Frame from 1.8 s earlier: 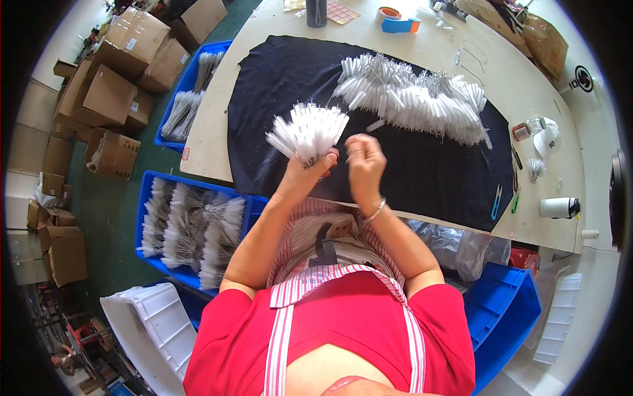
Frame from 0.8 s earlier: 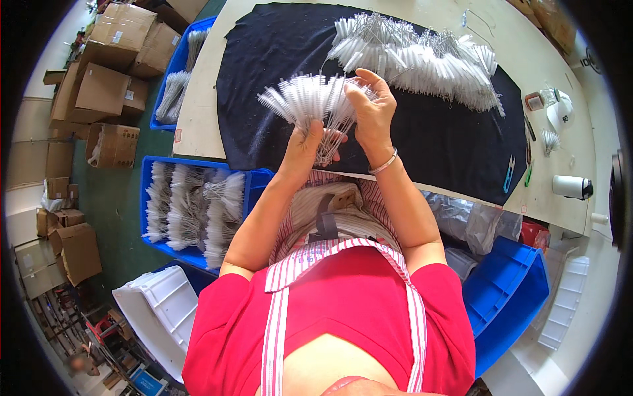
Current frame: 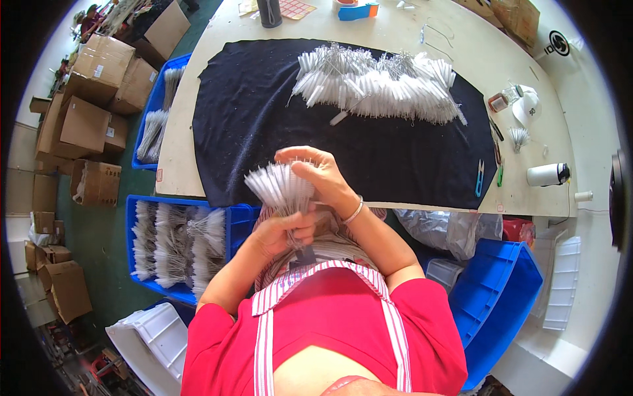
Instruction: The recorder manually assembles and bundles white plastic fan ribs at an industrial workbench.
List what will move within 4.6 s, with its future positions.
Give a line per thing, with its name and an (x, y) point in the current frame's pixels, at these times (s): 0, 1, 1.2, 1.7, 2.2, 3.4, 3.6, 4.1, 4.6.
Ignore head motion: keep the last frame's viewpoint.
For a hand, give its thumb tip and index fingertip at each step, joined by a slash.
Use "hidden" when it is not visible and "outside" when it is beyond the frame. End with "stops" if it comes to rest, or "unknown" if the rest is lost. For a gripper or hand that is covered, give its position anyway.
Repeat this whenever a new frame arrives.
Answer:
bundle of white wire-handled brushes: (284, 195) (218, 117) (226, 114) (216, 113) stops
bundle of white wire-handled brushes: hidden hidden hidden hidden (325, 85) (291, 98) (294, 100) (282, 117) (282, 136)
left hand: (296, 212)/(312, 208) (218, 136)/(185, 114) (226, 86)/(203, 73) (333, 69)/(307, 73) (337, 75)/(327, 75) (297, 72)/(312, 67) (298, 74)/(315, 63) (283, 88)/(302, 75) (279, 108)/(279, 105)
right hand: (294, 162)/(287, 156) (439, 111)/(434, 105) (488, 94)/(482, 95) (360, 47)/(363, 54) (348, 70)/(361, 61) (354, 62)/(374, 51) (322, 59)/(335, 52) (298, 90)/(291, 92) (325, 106)/(338, 101)

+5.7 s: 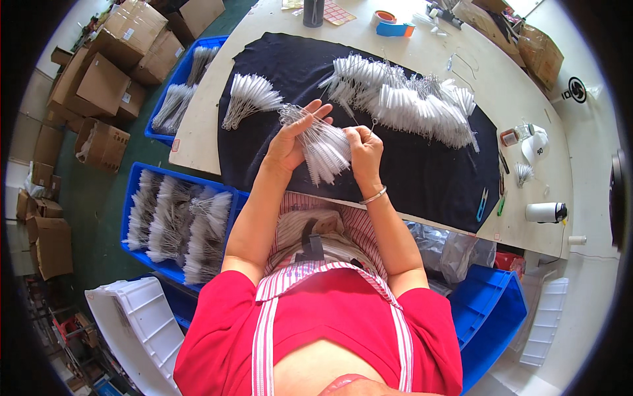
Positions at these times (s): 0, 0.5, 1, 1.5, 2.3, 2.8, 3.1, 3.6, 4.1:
bundle of white wire-handled brushes: (319, 144) (321, 147) (300, 149) (296, 150) (347, 134) (351, 123) (327, 129) (313, 126) (311, 123)
left hand: (314, 113)/(319, 106) (338, 125)/(340, 112) (339, 150)/(340, 130) (334, 152)/(331, 140) (238, 129)/(238, 129) (224, 149)/(216, 131) (328, 171)/(315, 137) (323, 156)/(327, 148) (326, 145)/(320, 136)
right hand: (348, 131)/(342, 133) (332, 116)/(342, 90) (301, 141)/(305, 124) (300, 137)/(312, 139) (373, 103)/(384, 114) (384, 107)/(381, 126) (331, 138)/(319, 136) (376, 101)/(371, 93) (359, 95)/(347, 93)

